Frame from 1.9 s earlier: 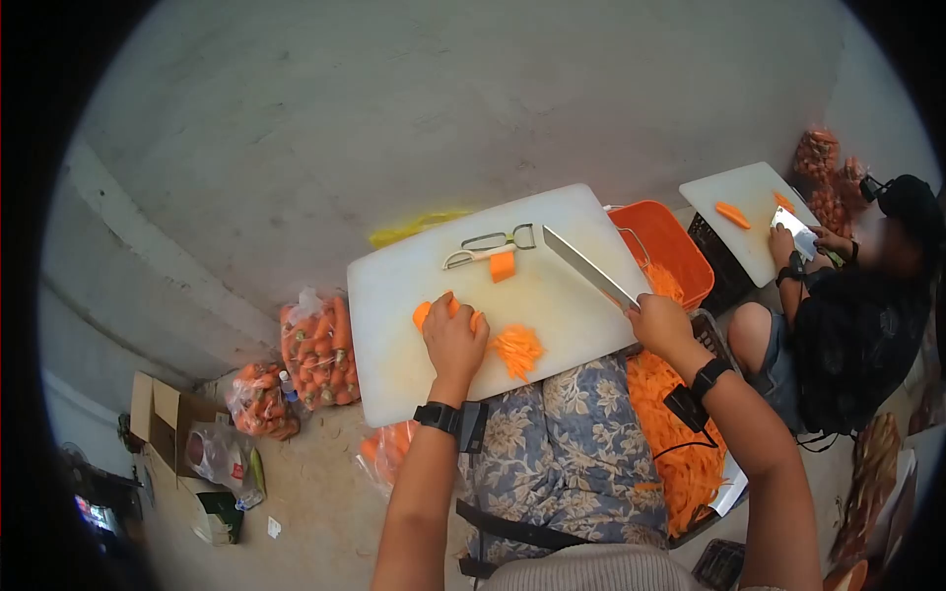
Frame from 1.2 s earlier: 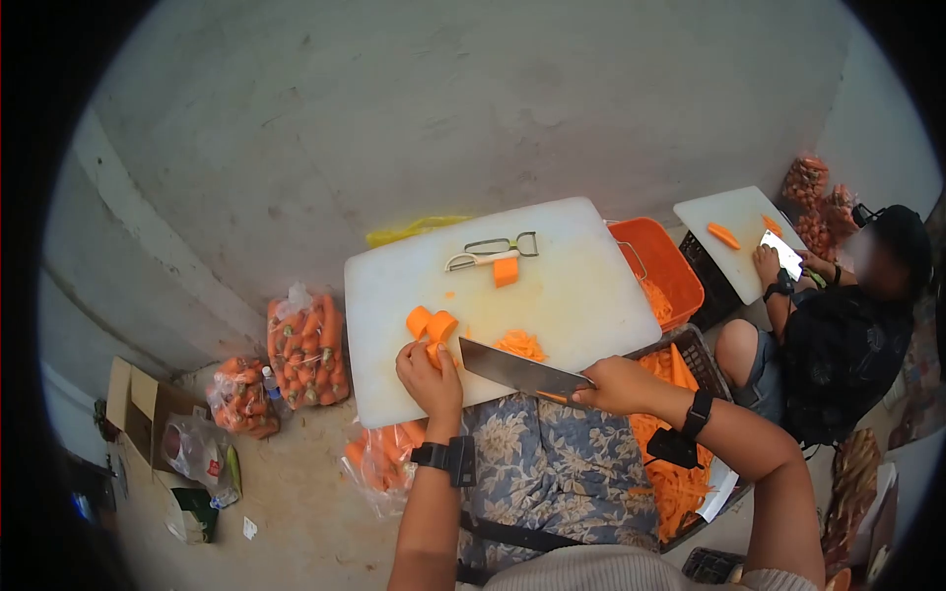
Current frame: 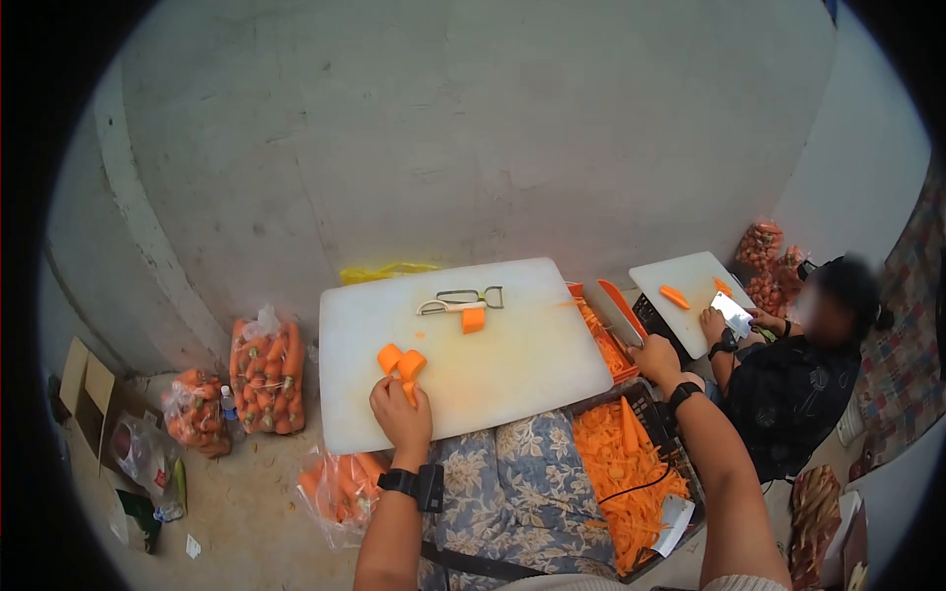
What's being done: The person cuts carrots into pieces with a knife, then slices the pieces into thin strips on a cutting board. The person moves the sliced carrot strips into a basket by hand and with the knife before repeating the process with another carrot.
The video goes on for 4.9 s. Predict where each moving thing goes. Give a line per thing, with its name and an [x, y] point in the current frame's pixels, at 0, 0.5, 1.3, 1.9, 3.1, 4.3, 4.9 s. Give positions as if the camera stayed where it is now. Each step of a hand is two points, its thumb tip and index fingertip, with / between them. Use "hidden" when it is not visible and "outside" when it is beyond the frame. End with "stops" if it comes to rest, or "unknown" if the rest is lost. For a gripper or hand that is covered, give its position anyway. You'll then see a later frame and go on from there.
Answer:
steel cleaver: [615, 316] [536, 329] [604, 312] [513, 373] [476, 430] [460, 436] [463, 436]
short carrot chunk: hidden hidden [444, 398] [463, 405] [476, 405] [469, 407] [468, 408]
tapered carrot piece: [409, 392] [410, 393] [382, 393] stops
left hand: [414, 389]/[399, 383] [414, 390]/[400, 384] [446, 403]/[436, 389] [465, 423]/[457, 411] [467, 441]/[471, 427] stops
right hand: [629, 351]/[642, 353] [567, 362]/[584, 367] [618, 351]/[629, 355] [561, 397]/[568, 391] [549, 415]/[524, 399] [541, 416]/[513, 398] [544, 415]/[515, 397]

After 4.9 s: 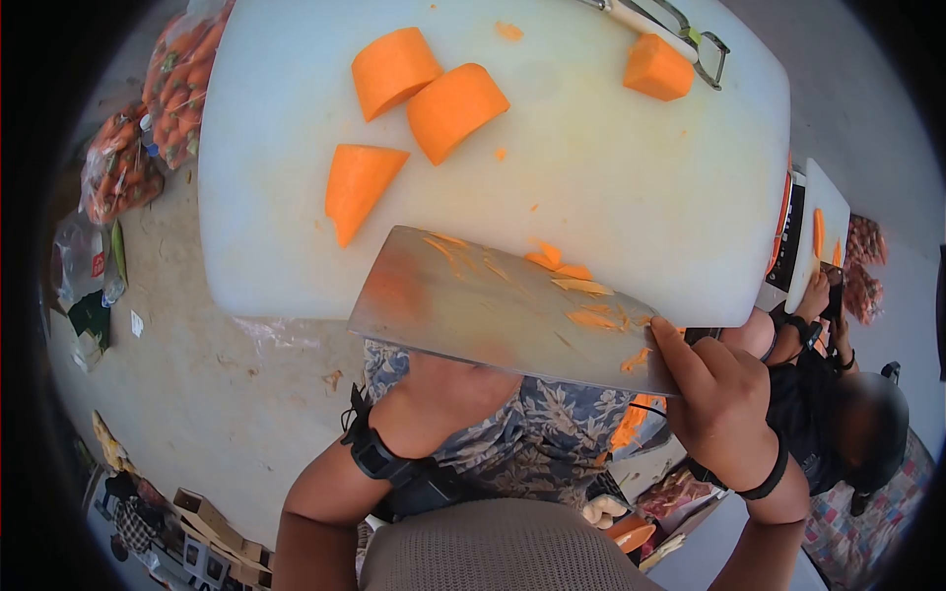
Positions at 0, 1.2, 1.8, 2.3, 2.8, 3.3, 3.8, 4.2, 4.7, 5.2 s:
steel cleaver: [510, 310] [466, 297] [490, 315] [473, 318] [488, 323] [462, 322] [481, 324] [433, 300] [503, 337] [444, 306]
left hand: [513, 332]/[533, 311] [522, 338]/[536, 303] [521, 344]/[530, 307] [516, 344]/[524, 315] [526, 363]/[527, 312] [519, 355]/[524, 323] [519, 364]/[522, 316] [526, 347]/[536, 311] [516, 363]/[514, 313] [523, 350]/[532, 310]
right hand: [676, 376]/[662, 320] [642, 357]/[630, 307] [669, 376]/[654, 325] [665, 384]/[647, 333] [667, 383]/[651, 327] [679, 401]/[642, 330] [668, 387]/[649, 326] [639, 370]/[606, 304] [687, 403]/[667, 339] [645, 364]/[616, 303]

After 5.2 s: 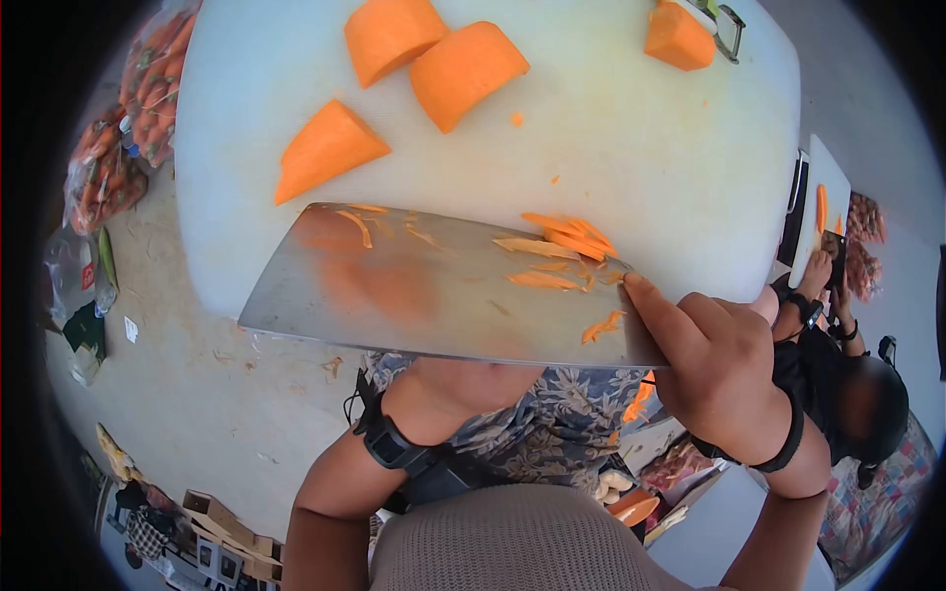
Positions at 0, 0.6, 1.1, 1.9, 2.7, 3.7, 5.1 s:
steel cleaver: [451, 288] [524, 321] [451, 290] [500, 311] [539, 319] [524, 321] [543, 321]
left hand: [538, 332]/[548, 290] [523, 349]/[525, 302] [535, 328]/[546, 294] [530, 355]/[531, 291] [518, 342]/[523, 280] [522, 331]/[530, 290] [524, 343]/[523, 284]
right hand: [666, 344]/[638, 282] [718, 393]/[694, 320] [675, 355]/[634, 279] [701, 379]/[678, 308] [713, 397]/[695, 327] [710, 386]/[698, 335] [723, 396]/[705, 337]

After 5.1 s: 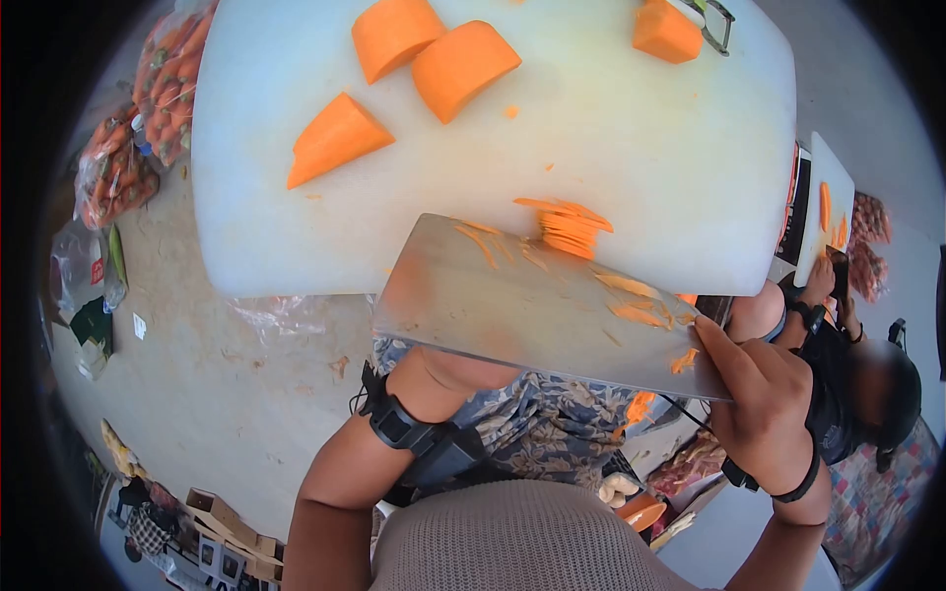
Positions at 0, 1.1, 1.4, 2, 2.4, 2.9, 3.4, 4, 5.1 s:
steel cleaver: [544, 307] [494, 284] [542, 300] [446, 263] [532, 301] [506, 288] [462, 281] [515, 297] [514, 294]
short carrot chunk: [568, 230] [573, 225] [571, 227] [580, 224] [577, 232] [578, 229] [584, 225] [581, 228] [591, 227]
left hand: [526, 329]/[524, 271] [523, 304]/[538, 282] [533, 317]/[534, 280] [521, 300]/[544, 284] [528, 313]/[538, 277] [519, 305]/[537, 288] [528, 303]/[537, 281] [533, 311]/[540, 272] [534, 305]/[539, 269]
right hand: [725, 382]/[704, 318] [685, 348]/[666, 294] [720, 381]/[701, 317] [659, 328]/[622, 264] [710, 380]/[692, 316] [696, 355]/[677, 301] [669, 340]/[635, 277] [706, 360]/[687, 312] [700, 365]/[683, 315]

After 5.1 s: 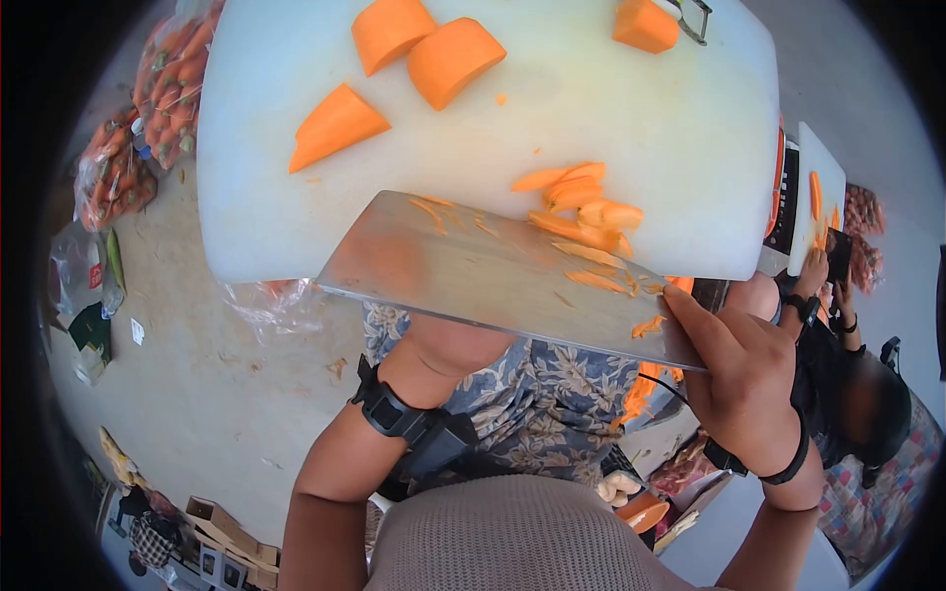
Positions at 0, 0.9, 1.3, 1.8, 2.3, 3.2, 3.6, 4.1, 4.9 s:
steel cleaver: [506, 278] [474, 283] [495, 284] [459, 254] [472, 267] [459, 246] [440, 235] [503, 268] [476, 254]
left hand: [526, 290]/[530, 252] [523, 308]/[527, 264] [514, 299]/[518, 257] [515, 280]/[522, 257] [515, 265]/[525, 252] [509, 269]/[529, 251] [516, 256]/[529, 236] [511, 271]/[525, 260] [511, 273]/[529, 260]
right hand: [694, 344]/[674, 292] [679, 337]/[655, 281] [680, 336]/[665, 287] [634, 312]/[638, 273] [668, 334]/[641, 278] [636, 302]/[636, 278] [621, 298]/[614, 277] [674, 339]/[666, 300] [670, 337]/[644, 280]

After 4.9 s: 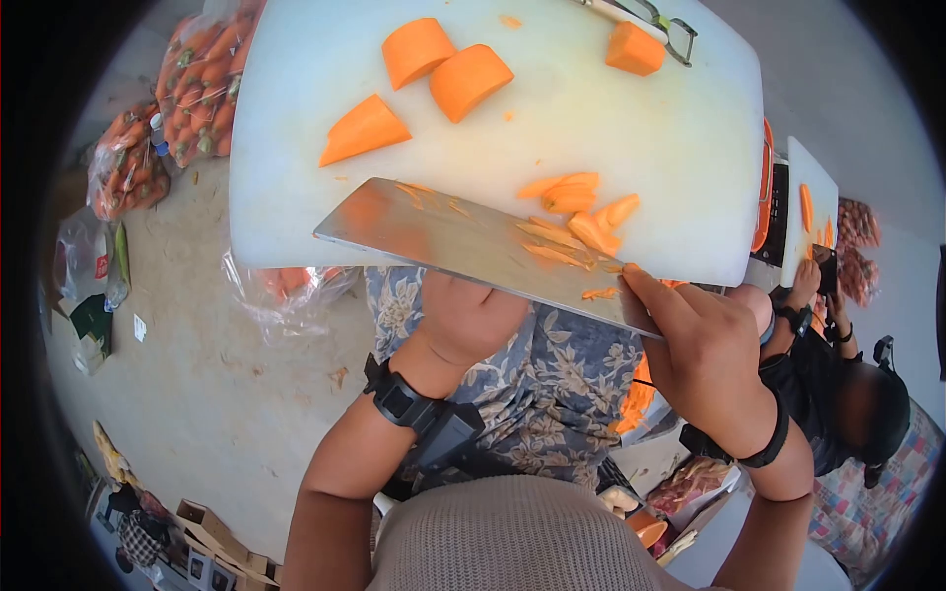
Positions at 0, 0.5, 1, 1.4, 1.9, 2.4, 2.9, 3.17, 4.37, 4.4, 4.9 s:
steel cleaver: [485, 251] [484, 249] [429, 238] [484, 251] [439, 238] [470, 250] [475, 243] [439, 214] [659, 281] [664, 282] [715, 197]
short carrot chunk: [578, 210] [577, 212] [570, 201] [569, 206] [569, 202] [566, 200] [567, 205] [567, 197] hidden hidden [591, 227]
left hand: [516, 271]/[532, 258] [514, 269]/[530, 255] [526, 272]/[539, 249] [512, 271]/[527, 255] [521, 267]/[536, 250] [517, 268]/[533, 250] [516, 270]/[534, 248] [523, 261]/[541, 242] [654, 258]/[651, 241] [645, 247]/[641, 233] [509, 204]/[505, 188]
right hand: [661, 328]/[634, 273] [657, 328]/[629, 272] [622, 305]/[586, 248] [654, 332]/[630, 277] [619, 303]/[589, 251] [652, 329]/[622, 275] [646, 318]/[620, 272] [601, 282]/[585, 249] [720, 324]/[733, 322] [723, 324]/[736, 322] [742, 283]/[760, 278]

